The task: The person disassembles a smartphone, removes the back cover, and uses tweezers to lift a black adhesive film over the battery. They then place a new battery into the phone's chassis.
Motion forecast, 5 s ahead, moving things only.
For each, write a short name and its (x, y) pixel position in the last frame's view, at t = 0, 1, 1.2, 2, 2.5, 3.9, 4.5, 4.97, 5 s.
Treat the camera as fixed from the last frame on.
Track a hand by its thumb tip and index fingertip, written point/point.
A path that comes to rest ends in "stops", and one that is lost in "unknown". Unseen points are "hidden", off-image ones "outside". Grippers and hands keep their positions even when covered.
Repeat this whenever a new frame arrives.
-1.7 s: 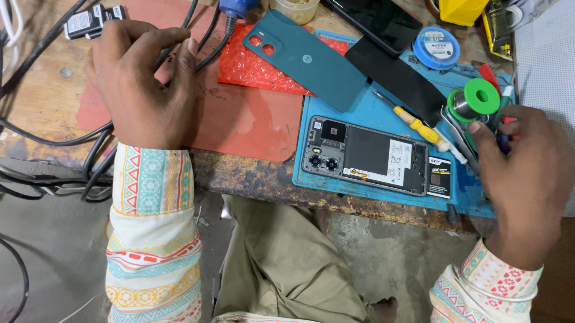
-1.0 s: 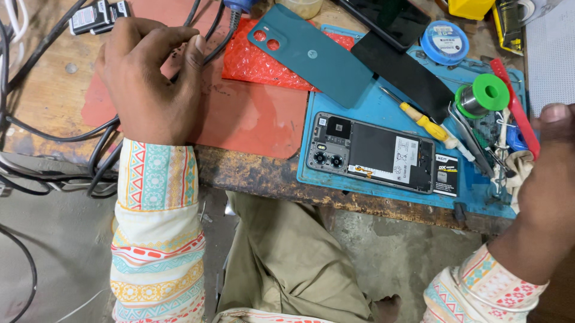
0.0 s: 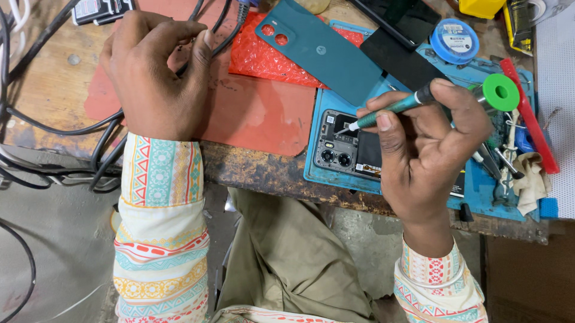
green precision screwdriver: (391, 110) (370, 104) (374, 101) (380, 100) (380, 103) (450, 106) (499, 105) (480, 116) (480, 116)
smartphone with cracked screen: (370, 150) (370, 150) (373, 153) (374, 154) (375, 153) (381, 153) stops
left hand: (202, 49)/(199, 40) (291, 102)/(285, 86) (336, 139)/(341, 114) (347, 134)/(331, 113) (354, 141)/(346, 120) (190, 61)/(196, 41) (173, 56)/(174, 26) (200, 96)/(198, 82) (201, 96)/(198, 84)
right hand: (382, 116)/(434, 95) (354, 123)/(416, 68) (359, 128)/(410, 78) (365, 120)/(424, 74) (364, 123)/(421, 74) (424, 125)/(535, 107) (497, 126)/(523, 129) (393, 189)/(430, 128) (387, 194)/(425, 126)

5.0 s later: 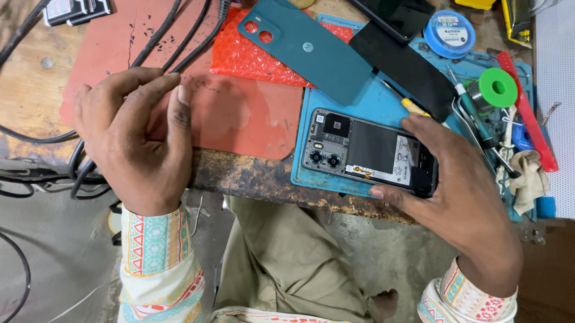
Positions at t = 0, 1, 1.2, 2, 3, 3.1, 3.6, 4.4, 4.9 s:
smartphone with cracked screen: (370, 153) (378, 151) (380, 151) (380, 166) (283, 115) (283, 113) (291, 118) (305, 113) (333, 137)
left hand: (177, 100)/(173, 88) (174, 103)/(173, 105) (173, 102)/(171, 107) (187, 116)/(150, 94) (304, 138)/(257, 76) (323, 145)/(260, 76) (338, 148)/(261, 78) (350, 148)/(271, 70) (361, 160)/(289, 75)
right hand: (379, 194)/(416, 124) (376, 195)/(440, 112) (381, 187)/(444, 108) (404, 185)/(452, 162) (362, 212)/(371, 184) (358, 211)/(368, 183) (356, 205)/(366, 181) (358, 201)/(373, 181) (388, 161)/(407, 142)

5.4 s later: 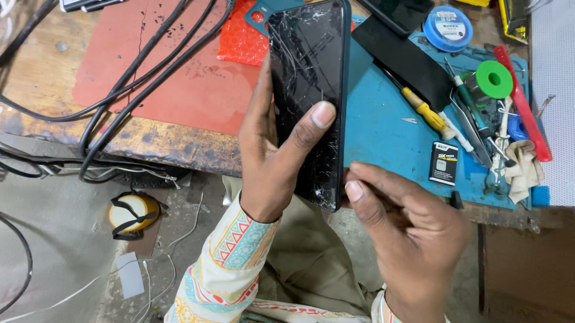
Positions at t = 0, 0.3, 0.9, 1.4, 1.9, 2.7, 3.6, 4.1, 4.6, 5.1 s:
smartphone with cracked screen: (310, 99) (310, 99) (370, 130) (383, 142) (342, 181) (299, 98) (353, 105) (345, 110) (341, 120) (345, 117)
left hand: (323, 109)/(280, 51) (333, 112)/(284, 53) (385, 180)/(334, 68) (369, 211)/(361, 81) (311, 229)/(383, 115) (321, 76)/(281, 33) (362, 107)/(317, 23) (368, 145)/(314, 23) (365, 153)/(315, 33) (357, 154)/(330, 32)
right hand: (352, 185)/(363, 160) (352, 194)/(366, 173) (424, 144)/(483, 98) (479, 140)/(467, 129) (418, 159)/(407, 121) (356, 187)/(372, 162) (375, 133)/(425, 60) (374, 86)/(413, 17) (392, 90)/(406, 46) (429, 63)/(413, 59)

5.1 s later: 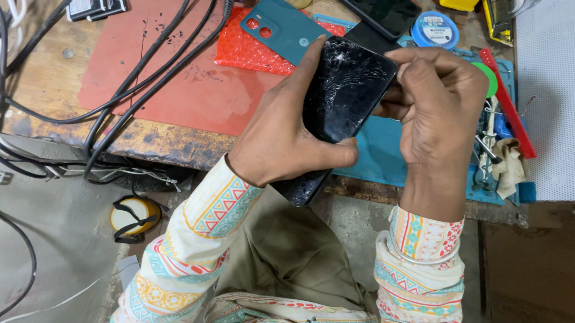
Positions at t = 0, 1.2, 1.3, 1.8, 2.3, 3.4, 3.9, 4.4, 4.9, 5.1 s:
smartphone with cracked screen: (334, 115) (312, 103) (294, 96) (264, 113) (281, 115) (248, 133) (258, 127) (270, 158) (285, 119) (298, 122)
teal phone mid-frame: hidden (336, 108) (308, 98) (282, 86) (286, 44) (338, 50) (126, 22) (83, 37) (94, 42) (94, 42)
black adhesive film: hidden hidden hidden hidden hidden (253, 117) (259, 108) (273, 106) (290, 104) (304, 110)
left hand: (345, 149)/(318, 37) (315, 128)/(316, 30) (296, 103)/(302, 49) (255, 116)/(296, 90) (279, 126)/(278, 54) (207, 128)/(266, 76) (213, 116)/(252, 87) (233, 115)/(267, 87) (236, 101)/(294, 68) (235, 93)/(313, 81)
right hand: (409, 64)/(395, 61) (421, 70)/(380, 62) (399, 92)/(373, 77) (299, 164)/(322, 112) (292, 108)/(288, 71) (397, 66)/(406, 53) outside (78, 10)/(109, 46) (359, 79)/(385, 18) (307, 162)/(317, 87)

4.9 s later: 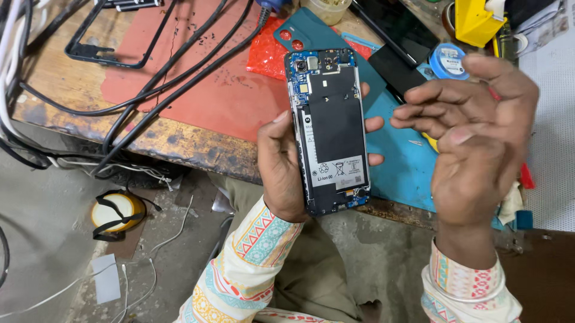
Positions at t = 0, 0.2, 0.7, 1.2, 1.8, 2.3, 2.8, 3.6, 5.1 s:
smartphone with cracked screen: (328, 131) (339, 135) (344, 136) (349, 133) (341, 129) (340, 132) (339, 129) (351, 139) (339, 133)
black adhesive film: (335, 117) (347, 125) (353, 126) (361, 119) (354, 117) (353, 119) (352, 118) (379, 118) (372, 85)
left hand: (283, 107)/(342, 82) (282, 99)/(358, 98) (291, 101)/(349, 94) (302, 96)/(370, 100) (302, 102)/(354, 92) (310, 101)/(359, 99) (310, 106)/(354, 92) (365, 132)/(372, 112) (324, 100)/(349, 106)
right hand: (433, 107)/(459, 53) (345, 176)/(371, 105) (349, 162)/(359, 123) (357, 166)/(362, 139) (348, 161)/(356, 134) (358, 151)/(366, 124) (349, 164)/(358, 151) (408, 121)/(432, 93) (349, 217)/(348, 199)

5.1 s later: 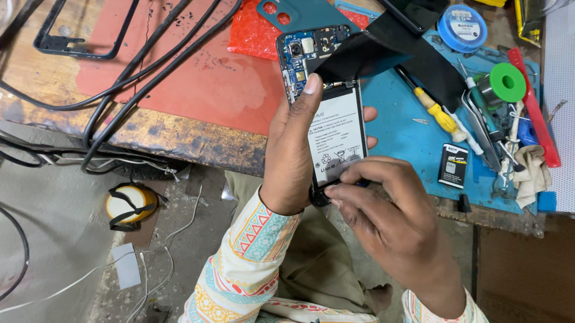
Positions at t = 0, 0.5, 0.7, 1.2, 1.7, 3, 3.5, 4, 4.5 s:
smartphone with cracked screen: (325, 115) (331, 119) (341, 125) (347, 140) (347, 141) (351, 141) (355, 142) (349, 140) (349, 141)
black adhesive film: (359, 57) (363, 62) (374, 78) (367, 67) (370, 70) (381, 77) (384, 79) (371, 74) (375, 76)
left hand: (304, 78)/(337, 84) (310, 83)/(355, 88) (323, 91)/(366, 89) (332, 104)/(380, 97) (350, 101)/(371, 101) (362, 111)/(372, 105) (366, 114)/(377, 106) (353, 107)/(362, 103) (355, 104)/(366, 98)
right hand: (340, 205)/(337, 186) (381, 177)/(395, 151) (386, 113)/(410, 81) (390, 83)/(397, 65) (465, 143)/(489, 101) (430, 138)/(465, 89) (426, 129)/(455, 76) (377, 120)/(456, 50) (389, 121)/(458, 62)

